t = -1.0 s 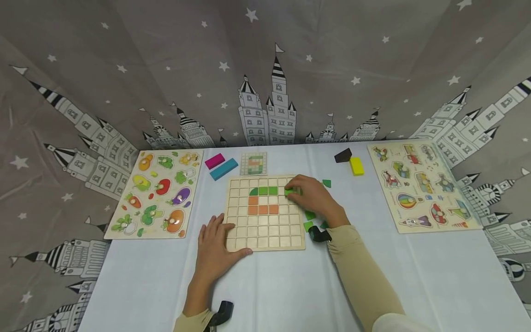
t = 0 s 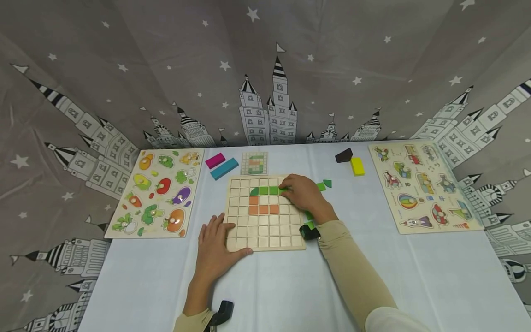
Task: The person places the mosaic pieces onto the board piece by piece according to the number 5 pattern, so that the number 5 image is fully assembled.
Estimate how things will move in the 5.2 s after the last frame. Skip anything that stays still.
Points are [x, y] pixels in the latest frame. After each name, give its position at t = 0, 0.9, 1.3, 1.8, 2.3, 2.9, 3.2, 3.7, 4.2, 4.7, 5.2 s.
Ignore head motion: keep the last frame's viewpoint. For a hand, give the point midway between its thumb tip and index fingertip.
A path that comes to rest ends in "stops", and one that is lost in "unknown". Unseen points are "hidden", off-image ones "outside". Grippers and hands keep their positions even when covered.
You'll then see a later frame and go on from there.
yellow mosaic tile: hidden hidden hidden [317, 198] [321, 202] [321, 204] [321, 203] [320, 203] [305, 202] [284, 207] [283, 209]
right hand: [270, 190] [275, 191] [297, 189] [309, 199] [310, 202] [309, 203] [309, 203] [308, 202] [292, 202] [271, 207] [270, 208]

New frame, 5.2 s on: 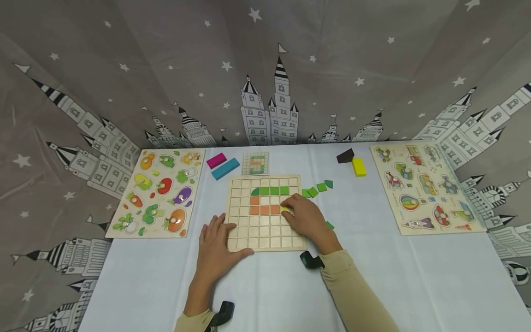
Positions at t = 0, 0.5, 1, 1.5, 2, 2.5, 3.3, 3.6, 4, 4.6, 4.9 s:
light green square tile: [311, 227] [311, 227] [311, 227] [310, 227] [311, 228] [306, 223] [286, 221] stops
right hand: [272, 209] [273, 210] [293, 213] [302, 228] [300, 230] [294, 225] [273, 221] [273, 221] [273, 222] [282, 217] [296, 211]

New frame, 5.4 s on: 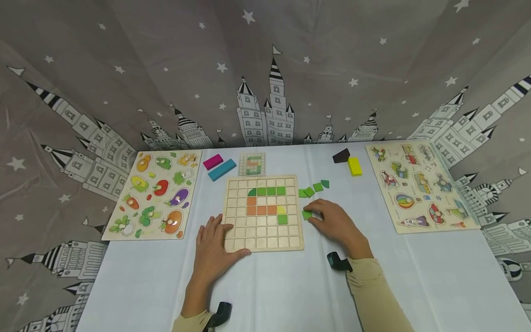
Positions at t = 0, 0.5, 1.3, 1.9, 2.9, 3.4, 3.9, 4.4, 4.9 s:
light green square tile: [307, 215] [308, 214] [293, 222] [283, 230] stops
dark green quarter-circle tile: [325, 225] [325, 225] [325, 225] [325, 225] [325, 225] [325, 225] [325, 225] [323, 225] [308, 229]
right hand: [295, 214] [296, 214] [282, 222] [272, 233] [271, 233] [277, 229] [312, 224] [310, 226] [295, 229]

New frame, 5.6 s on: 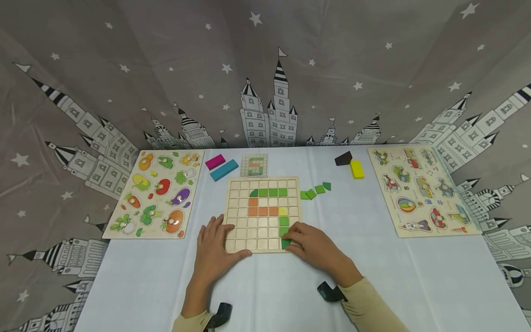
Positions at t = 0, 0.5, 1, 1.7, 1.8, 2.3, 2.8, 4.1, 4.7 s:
light green square tile: [311, 194] [311, 194] [311, 194] [311, 194] [311, 194] [311, 194] [311, 197] [273, 245] [274, 245]
right hand: [274, 243] [272, 245] [273, 244] [282, 224] [287, 214] [298, 194] [298, 198] [260, 247] [260, 247]

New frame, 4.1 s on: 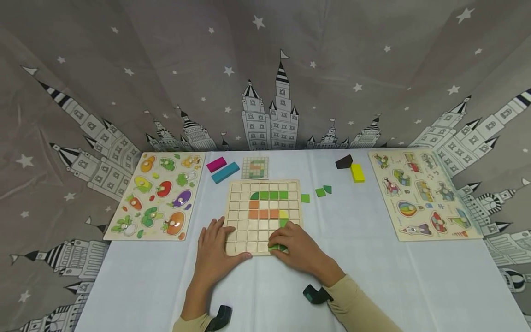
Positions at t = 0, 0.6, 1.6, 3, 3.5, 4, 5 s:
light green square tile: [320, 192] [320, 192] [319, 191] [312, 209] [284, 225] [263, 245] [264, 248]
right hand: [260, 249] [261, 249] [306, 198] [298, 208] [272, 225] [251, 245] [249, 248]

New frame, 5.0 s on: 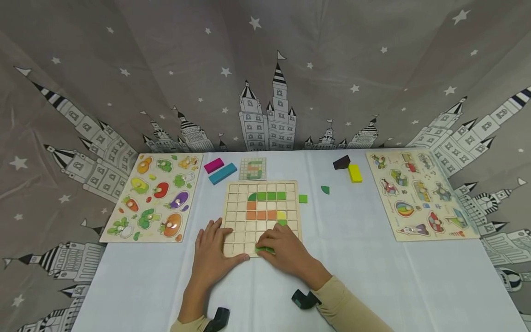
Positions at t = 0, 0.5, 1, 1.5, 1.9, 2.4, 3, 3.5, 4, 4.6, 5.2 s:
dark green quarter-circle tile: [325, 189] [325, 189] [325, 189] [325, 189] [325, 189] [324, 190] [314, 195] [270, 226] [250, 246] stops
right hand: [247, 250] [248, 250] [273, 221] [293, 198] [311, 189] [314, 189] [303, 194] [258, 225] [237, 246] stops

